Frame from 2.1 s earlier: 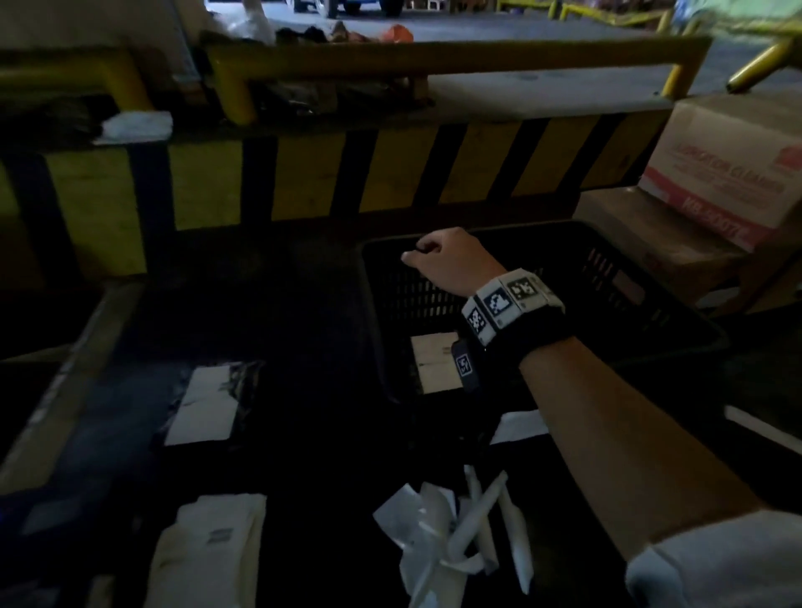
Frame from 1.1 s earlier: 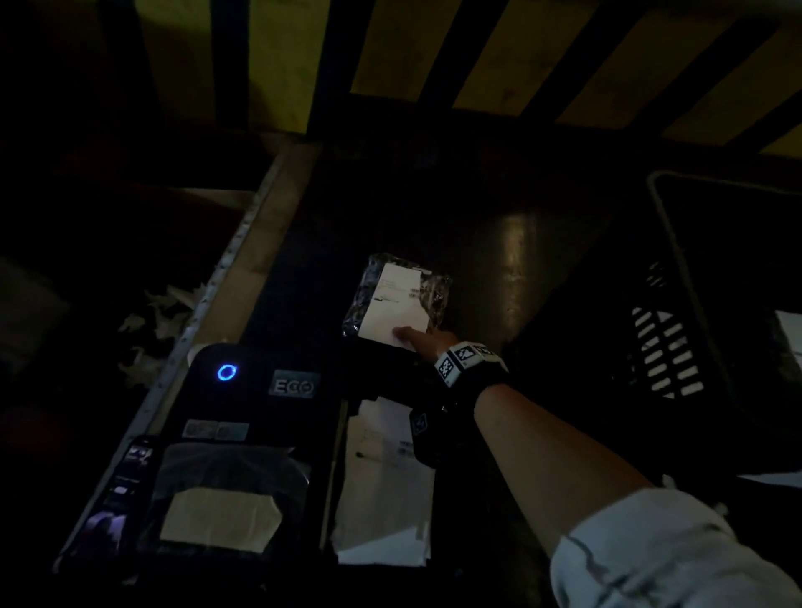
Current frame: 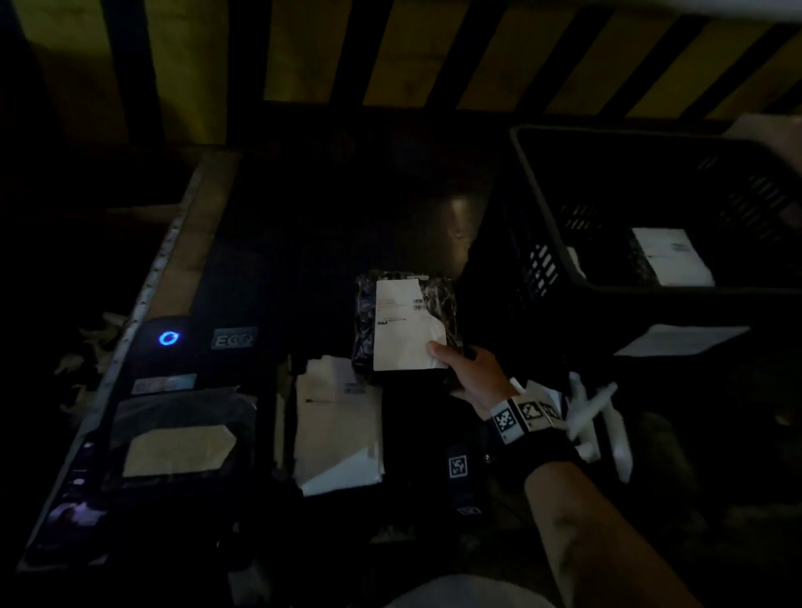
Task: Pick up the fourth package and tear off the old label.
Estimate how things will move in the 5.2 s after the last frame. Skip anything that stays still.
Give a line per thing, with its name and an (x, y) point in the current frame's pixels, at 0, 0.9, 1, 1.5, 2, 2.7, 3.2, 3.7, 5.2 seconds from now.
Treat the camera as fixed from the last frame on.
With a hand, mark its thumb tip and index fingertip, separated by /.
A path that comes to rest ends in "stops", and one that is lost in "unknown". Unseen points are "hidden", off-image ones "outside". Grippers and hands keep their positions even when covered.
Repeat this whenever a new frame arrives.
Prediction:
torn white old label: hidden hidden hidden (447, 395) (452, 397) (452, 395) (447, 393) (460, 400) (482, 394)

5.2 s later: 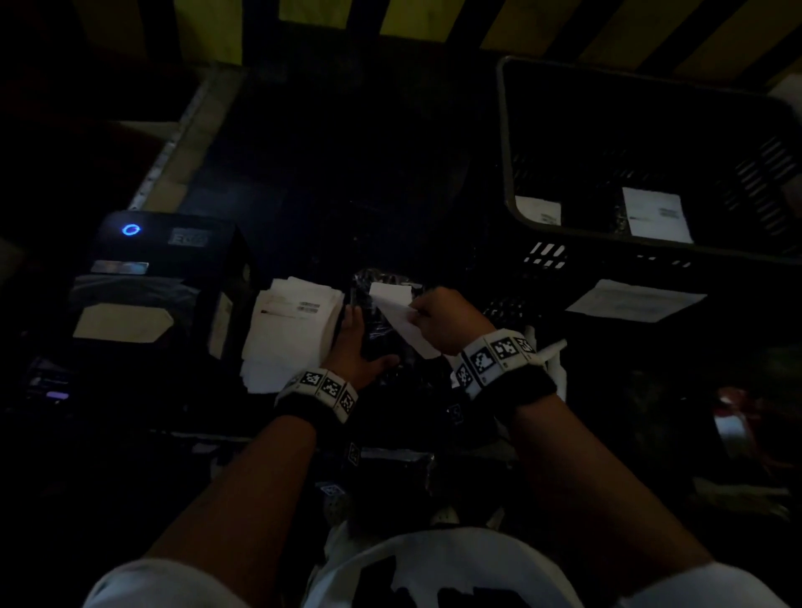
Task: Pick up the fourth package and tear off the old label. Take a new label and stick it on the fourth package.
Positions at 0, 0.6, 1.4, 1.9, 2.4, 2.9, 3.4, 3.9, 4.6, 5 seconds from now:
torn white old label: (401, 315) (419, 308) (494, 364) (481, 363) stops
white new shipping label: (288, 330) (288, 330) (288, 330) (288, 330) (288, 330) (288, 330) (293, 328) (312, 325) (387, 286) (467, 254)
left hand: (396, 356)/(354, 306) (397, 358)/(356, 308) (405, 357)/(368, 312) (402, 356)/(361, 319) (368, 343)/(351, 323) (293, 365)/(266, 326) (295, 367)/(269, 326) (297, 373)/(272, 330) (385, 325)/(384, 279) (427, 293)/(431, 261)
right hand: (415, 313)/(422, 327) (438, 308)/(447, 327) (513, 375)/(510, 358) (481, 383)/(483, 360) (449, 338)/(458, 326) (304, 343)/(322, 344) (308, 333)/(328, 335) (324, 326)/(327, 343) (405, 274)/(398, 285) (442, 253)/(432, 276)

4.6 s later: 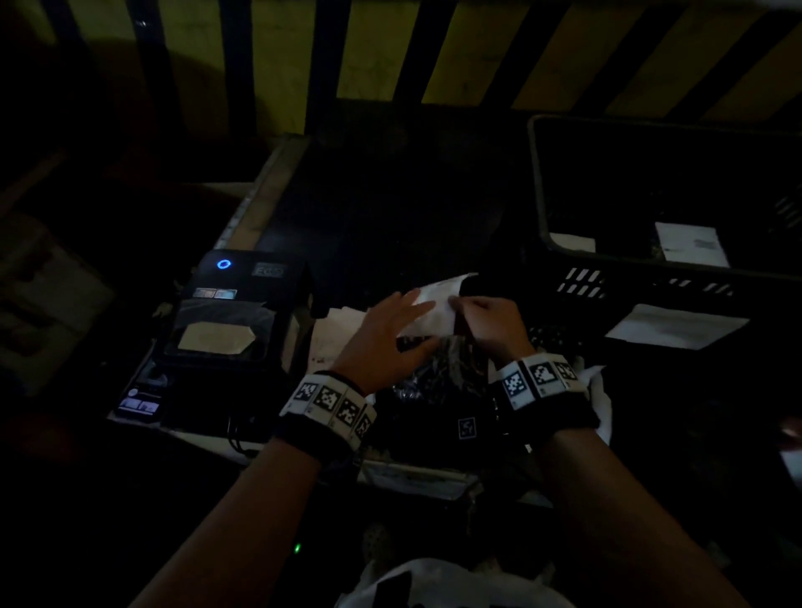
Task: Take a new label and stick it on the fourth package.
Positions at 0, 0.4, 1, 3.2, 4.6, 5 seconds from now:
white new shipping label: (435, 307) (507, 276) (510, 270) (410, 280) (454, 282) (439, 350)
left hand: (434, 340)/(432, 301) (472, 309)/(475, 283) (477, 295)/(484, 273) (361, 259)/(367, 273) (412, 355)/(389, 298) (414, 342)/(419, 316)
right hand: (451, 296)/(444, 307) (484, 276)/(475, 297) (484, 290)/(475, 292) (596, 364)/(596, 386) (482, 255)/(482, 264) (462, 308)/(462, 316)

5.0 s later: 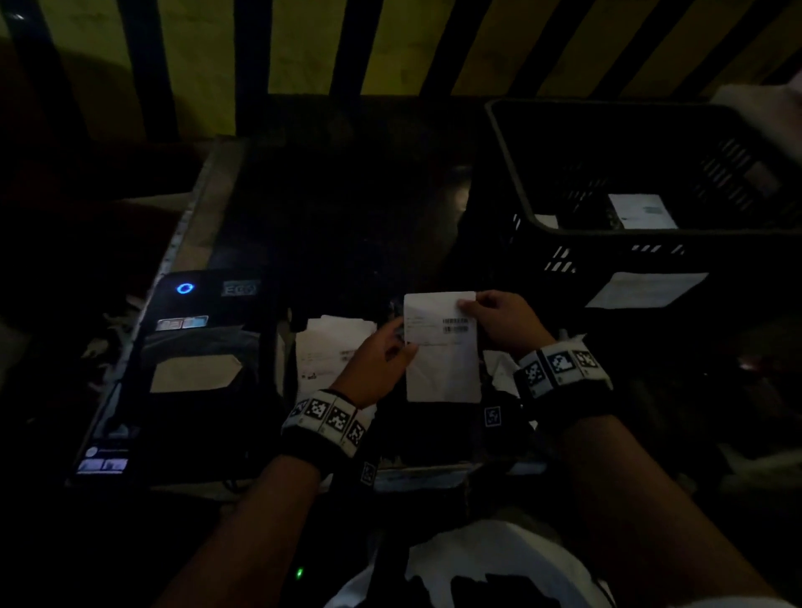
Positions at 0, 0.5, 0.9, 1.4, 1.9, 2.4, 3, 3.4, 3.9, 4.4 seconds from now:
black plastic-wrapped package: (432, 357) (432, 357) (432, 357) (432, 357) (432, 357) (432, 357) (426, 348) (431, 348) (426, 345) (419, 329)
white new shipping label: (441, 346) (440, 347) (436, 347) (436, 349) (436, 349) (434, 348) (436, 348) (438, 348) (434, 345) (427, 328)
left hand: (415, 342)/(414, 314) (416, 343)/(413, 316) (415, 341)/(409, 316) (416, 345)/(407, 322) (415, 347)/(407, 324) (412, 344)/(411, 319) (430, 374)/(413, 340) (414, 380)/(394, 338) (407, 366)/(409, 361) (394, 351)/(395, 350)
right hand: (457, 300)/(458, 308) (452, 310)/(461, 294) (447, 314)/(455, 302) (445, 317)/(457, 299) (449, 322)/(462, 303) (446, 326)/(445, 309) (447, 368)/(451, 344) (464, 385)/(481, 353) (464, 345)/(477, 353) (454, 337)/(456, 349)

